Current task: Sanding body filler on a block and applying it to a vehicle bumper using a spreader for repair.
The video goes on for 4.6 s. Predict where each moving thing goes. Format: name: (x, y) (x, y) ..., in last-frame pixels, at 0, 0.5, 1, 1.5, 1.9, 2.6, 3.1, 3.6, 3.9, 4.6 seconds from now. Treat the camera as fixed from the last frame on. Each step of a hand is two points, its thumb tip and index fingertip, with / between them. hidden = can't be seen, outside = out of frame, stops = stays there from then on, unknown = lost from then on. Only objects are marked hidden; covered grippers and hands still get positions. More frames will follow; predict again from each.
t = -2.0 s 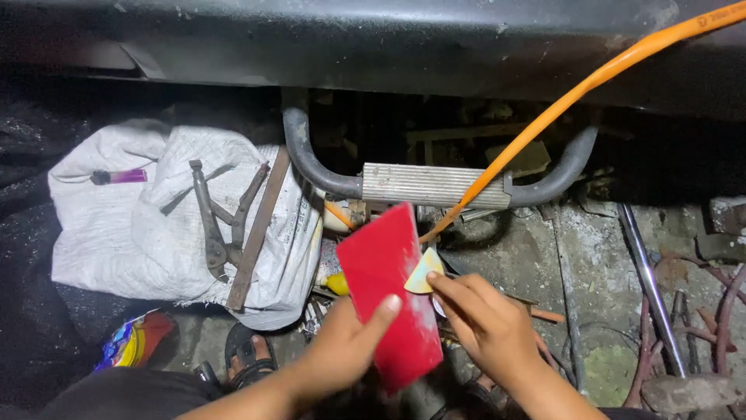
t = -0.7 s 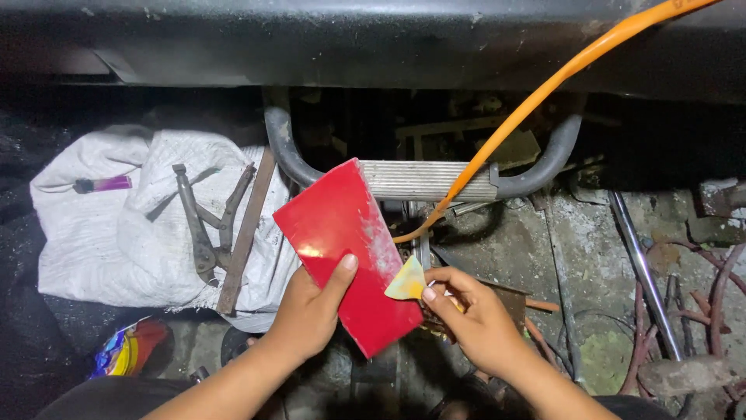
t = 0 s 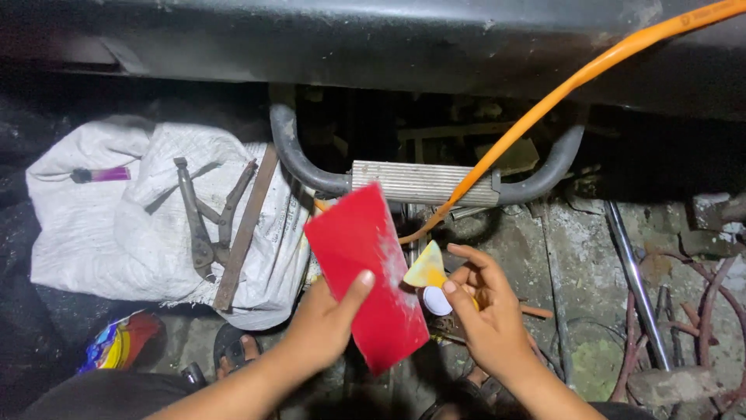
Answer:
red rectangular board: (366, 278) (381, 299) (370, 269) (378, 269) (378, 259) (334, 205) (322, 175) (319, 170) (317, 168) (323, 183)
small yellow spreader: (432, 273) (419, 268) (417, 270) (423, 257) (424, 252) (466, 216) (484, 185) outside outside outside
left hand: (368, 274)/(375, 297) (383, 300)/(396, 307) (368, 259)/(384, 266) (374, 257)/(388, 265) (378, 256)/(392, 266) (321, 191)/(339, 201) (307, 163)/(329, 169) (305, 156)/(324, 162) (303, 155)/(325, 167) (310, 169)/(333, 177)
right hand: (449, 286)/(452, 249) (434, 290)/(423, 257) (430, 292)/(419, 261) (434, 279)/(422, 248) (441, 271)/(432, 239) (474, 237)/(482, 217) (484, 203)/(485, 184) outside outside outside

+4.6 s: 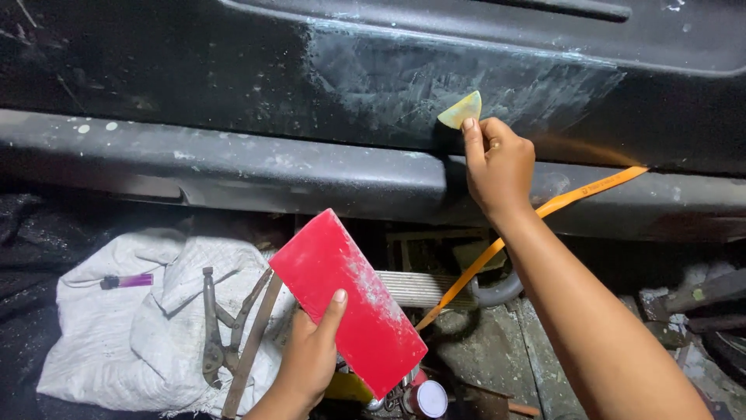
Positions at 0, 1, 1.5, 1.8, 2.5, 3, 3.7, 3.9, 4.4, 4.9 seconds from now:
red rectangular board: (349, 302) (345, 298) (351, 303) (349, 304) (347, 304) (346, 303) (339, 304) (348, 308) (372, 372) (382, 380)
small yellow spreader: (465, 115) (445, 126) (442, 122) (444, 119) (446, 113) (449, 111) (502, 117) (476, 236) (453, 358) (432, 374)
left hand: (341, 292)/(354, 295) (338, 289)/(351, 296) (345, 294)/(358, 305) (342, 295)/(356, 305) (340, 295)/(354, 309) (341, 294)/(353, 310) (333, 291)/(346, 298) (341, 294)/(352, 302) (368, 345)/(375, 347) (375, 360)/(387, 358)
right hand: (471, 121)/(487, 158) (449, 133)/(432, 157) (447, 127)/(428, 149) (448, 124)/(428, 145) (452, 121)/(426, 138) (454, 117)/(432, 137) (509, 116)/(487, 133) (481, 228)/(473, 277) (460, 352)/(451, 388) (444, 376)/(449, 399)

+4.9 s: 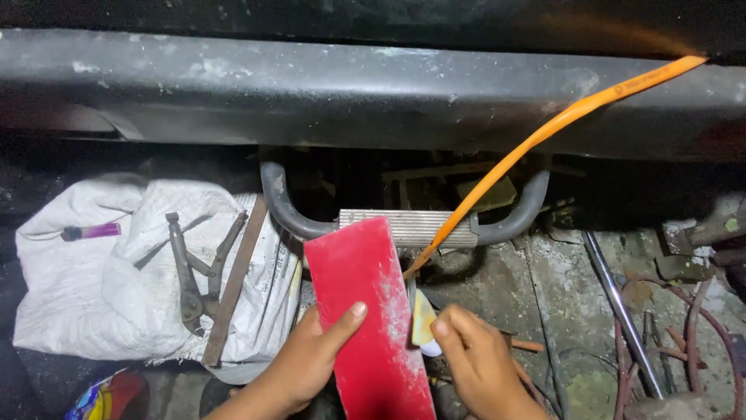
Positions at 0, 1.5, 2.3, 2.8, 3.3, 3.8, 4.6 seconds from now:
red rectangular board: (369, 327) (369, 337) (369, 339) (369, 338) (370, 343) (366, 335) (372, 341)
small yellow spreader: (427, 321) (422, 333) (422, 332) (421, 329) (425, 320) (437, 333) (430, 339)
left hand: (360, 305)/(377, 304) (368, 337)/(379, 323) (370, 338)/(379, 324) (372, 340)/(380, 323) (372, 355)/(373, 334) (358, 326)/(370, 317) (365, 332)/(379, 323)
right hand: (440, 322)/(445, 347) (425, 339)/(412, 369) (424, 336)/(418, 367) (422, 335)/(413, 363) (427, 324)/(419, 367) (444, 329)/(439, 370) (449, 337)/(435, 378)

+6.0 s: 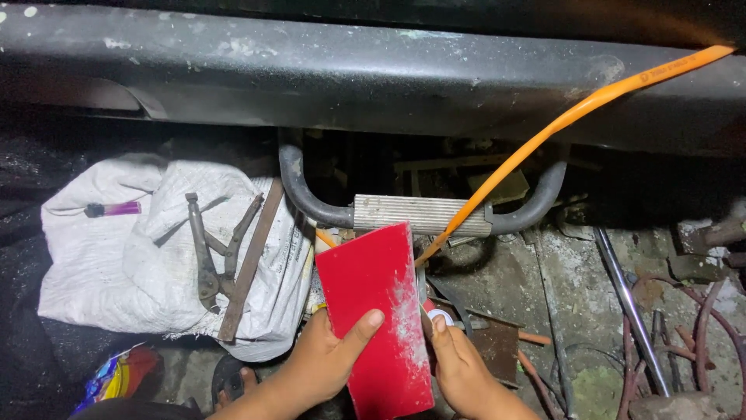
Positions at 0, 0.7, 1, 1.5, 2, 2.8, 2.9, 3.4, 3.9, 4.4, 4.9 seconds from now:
red rectangular board: (377, 323) (377, 325) (377, 325) (378, 325) (378, 319) (364, 302) (364, 303) (370, 311) (378, 315) (366, 308) (371, 311)
left hand: (377, 316)/(385, 310) (378, 317)/(385, 309) (379, 319)/(388, 313) (379, 317)/(387, 311) (377, 318)/(386, 311) (366, 312)/(377, 298) (369, 314)/(377, 298) (372, 319)/(380, 298) (379, 323)/(385, 320) (357, 287)/(370, 277) (360, 287)/(373, 281)
right hand: (435, 317)/(389, 334) (436, 313)/(392, 320) (436, 311)/(391, 312) (434, 310)/(398, 305) (431, 305)/(408, 316) (440, 327)/(441, 337) (441, 329)/(441, 337) (439, 331)/(437, 341) (444, 326)/(436, 332) (460, 327)/(448, 310) (440, 329)/(429, 297)

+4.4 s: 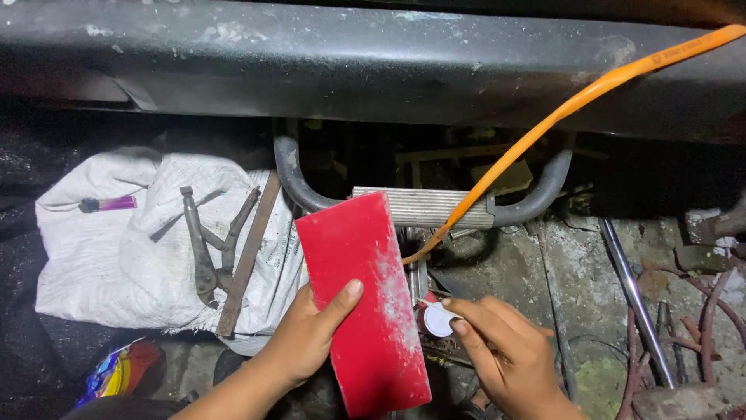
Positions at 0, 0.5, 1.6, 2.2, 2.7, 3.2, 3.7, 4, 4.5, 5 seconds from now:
red rectangular board: (364, 304) (369, 308) (374, 312) (375, 314) (372, 310) (378, 322) (382, 328) (378, 323) (394, 339) (388, 332)
small yellow spreader: (436, 306) (424, 306) (438, 319) (429, 321) (435, 321) (423, 326) (429, 323) (421, 340) (430, 318) (437, 303)
left hand: (354, 284)/(369, 273) (358, 284)/(372, 276) (374, 304)/(385, 311) (375, 300)/(389, 307) (368, 295)/(381, 302) (376, 301)/(389, 307) (378, 304)/(395, 307) (374, 298)/(392, 298) (393, 322)/(411, 317) (385, 310)/(400, 316)
right hand: (461, 324)/(448, 306) (440, 326)/(429, 293) (446, 323)/(444, 332) (438, 326)/(436, 341) (442, 323)/(446, 344) (432, 329)/(442, 340) (437, 328)/(443, 340) (428, 344)/(438, 354) (438, 322)/(449, 333) (445, 310)/(452, 323)

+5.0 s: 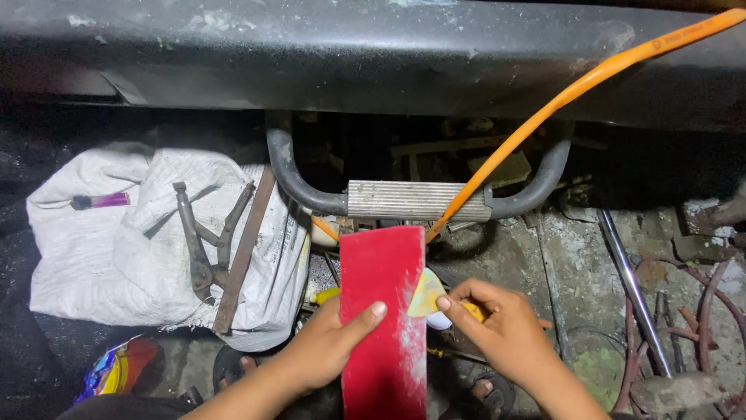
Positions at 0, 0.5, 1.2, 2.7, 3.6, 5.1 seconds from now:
red rectangular board: (384, 327) (358, 291) (354, 287) (349, 284) (373, 315) (379, 311)
small yellow spreader: (434, 297) (425, 324) (426, 317) (427, 316) (433, 309) (420, 299)
left hand: (381, 305)/(396, 311) (349, 270)/(365, 268) (354, 282)/(359, 259) (353, 285)/(359, 269) (379, 314)/(387, 302) (386, 323)/(395, 302)
right hand: (441, 304)/(448, 317) (434, 330)/(442, 340) (442, 324)/(422, 296) (440, 326)/(431, 298) (444, 319)/(433, 291) (432, 326)/(429, 283)

